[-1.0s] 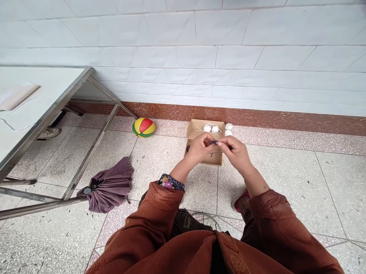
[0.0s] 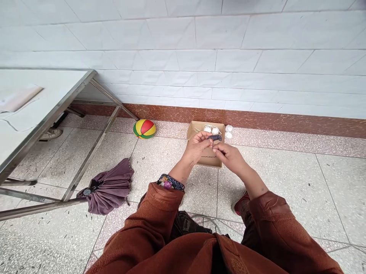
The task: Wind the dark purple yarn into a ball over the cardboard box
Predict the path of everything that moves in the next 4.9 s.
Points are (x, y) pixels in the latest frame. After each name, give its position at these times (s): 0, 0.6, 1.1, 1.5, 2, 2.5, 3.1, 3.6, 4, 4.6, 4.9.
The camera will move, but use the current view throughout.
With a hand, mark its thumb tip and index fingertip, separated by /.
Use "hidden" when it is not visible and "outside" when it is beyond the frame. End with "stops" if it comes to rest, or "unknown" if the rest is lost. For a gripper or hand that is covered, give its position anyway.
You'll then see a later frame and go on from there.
small dark purple yarn ball: (216, 138) (219, 138) (229, 143) (229, 155) (221, 176) (209, 181) (216, 189) (207, 186) (214, 180) (215, 176) (204, 170)
left hand: (214, 142)/(211, 138) (218, 142)/(213, 139) (228, 146)/(223, 142) (228, 160)/(230, 151) (219, 180)/(216, 172) (212, 186)/(206, 178) (215, 199)/(211, 185) (210, 194)/(205, 184) (214, 193)/(207, 183) (215, 189)/(207, 176) (208, 177)/(201, 168)
right hand: (215, 150)/(213, 153) (215, 151)/(215, 156) (225, 150)/(224, 153) (231, 151)/(230, 156) (223, 166)/(222, 168) (212, 177)/(209, 178) (216, 176)/(215, 179) (208, 194)/(206, 193) (215, 183)/(214, 187) (212, 170)/(212, 174) (210, 182)/(209, 183)

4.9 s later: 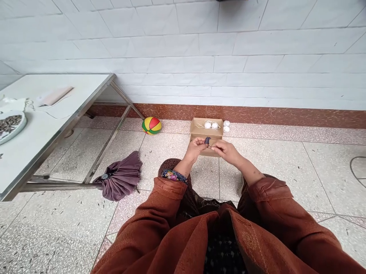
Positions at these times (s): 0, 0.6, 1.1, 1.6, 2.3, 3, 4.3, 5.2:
small dark purple yarn ball: (207, 141) (208, 143) (214, 149) (216, 149) (215, 149) (209, 141) (207, 143) (215, 148)
left hand: (211, 145)/(205, 141) (211, 147)/(205, 143) (213, 150)/(209, 145) (216, 152)/(212, 148) (214, 153)/(209, 148) (210, 146)/(205, 144) (209, 145)/(203, 143) (212, 151)/(208, 146)
right hand: (212, 148)/(211, 150) (209, 152)/(209, 154) (213, 142)/(214, 146) (215, 139)/(216, 143) (213, 143)/(214, 147) (209, 151)/(209, 154) (208, 154)/(207, 155) (215, 145)/(213, 147)

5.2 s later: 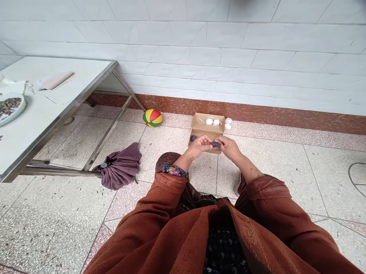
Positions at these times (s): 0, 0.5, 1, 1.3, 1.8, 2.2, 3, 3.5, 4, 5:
small dark purple yarn ball: (216, 145) (211, 143) (214, 146) (212, 144) (217, 148) (209, 142) (206, 143) (207, 142) (208, 143) (205, 138)
left hand: (213, 147)/(209, 142) (210, 146)/(210, 141) (216, 147)/(213, 144) (213, 144)/(208, 144) (217, 149)/(214, 146) (210, 143)/(206, 142) (210, 144)/(204, 142) (209, 143)/(204, 141) (209, 143)/(204, 141) (205, 140)/(201, 137)
right hand: (216, 142)/(214, 143) (211, 146)/(210, 146) (214, 147)/(212, 147) (213, 149)/(211, 149) (216, 142)/(215, 145) (212, 152)/(210, 153) (210, 151)/(209, 153) (210, 151)/(208, 152) (210, 150)/(209, 151) (207, 137)/(206, 140)

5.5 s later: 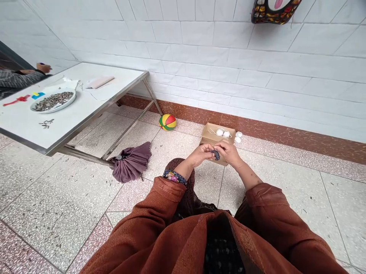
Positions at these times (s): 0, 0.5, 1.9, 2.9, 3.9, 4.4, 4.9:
small dark purple yarn ball: (216, 155) (210, 150) (217, 147) (217, 152) (213, 147) stops
right hand: (215, 146)/(213, 149) (213, 153)/(212, 154) (219, 148)/(217, 151) (218, 146)/(220, 149) (216, 153)/(216, 152) (219, 155)/(217, 156) (217, 159)/(215, 160)

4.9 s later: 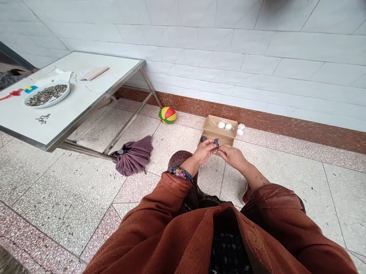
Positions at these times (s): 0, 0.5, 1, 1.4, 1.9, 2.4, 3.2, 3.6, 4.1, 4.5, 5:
small dark purple yarn ball: (216, 143) (222, 149) (218, 143) (217, 145) (220, 145) (217, 152) (216, 148) (215, 145) (218, 155) (212, 146) (216, 152)
left hand: (218, 146)/(214, 143) (223, 153)/(220, 148) (219, 146)/(218, 141) (221, 150)/(214, 145) (220, 149)/(217, 143) (220, 157)/(216, 150) (219, 154)/(214, 148) (217, 149)/(213, 143) (220, 160)/(216, 153) (215, 149)/(212, 145) (218, 157)/(215, 150)
right hand: (219, 152)/(217, 153) (223, 142)/(223, 145) (221, 147)/(219, 149) (221, 149)/(218, 150) (222, 144)/(221, 146) (222, 148)/(220, 150) (219, 150)/(217, 151) (219, 149)/(218, 151) (220, 149)/(219, 151) (215, 155)/(213, 156) (218, 147)/(217, 148)

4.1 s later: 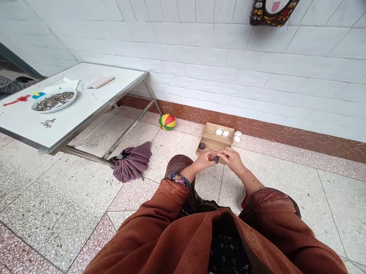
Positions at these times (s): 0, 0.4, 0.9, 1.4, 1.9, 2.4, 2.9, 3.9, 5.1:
small dark purple yarn ball: (216, 159) (210, 150) (214, 156) (208, 151) (212, 153) (214, 159) (208, 150) (211, 151) (212, 155)
left hand: (218, 164)/(214, 158) (213, 153)/(210, 150) (216, 161)/(213, 155) (213, 155)/(209, 151) (214, 157)/(210, 153) (217, 162)/(211, 157) (211, 153)/(207, 151) (213, 154)/(209, 151) (216, 158)/(210, 155)
right hand: (218, 154)/(216, 156) (213, 159)/(211, 161) (216, 152)/(215, 153) (213, 161)/(211, 162) (216, 154)/(214, 156) (215, 156)/(214, 157) (212, 161)/(211, 162) (214, 159)/(213, 159) (215, 159)/(213, 160)

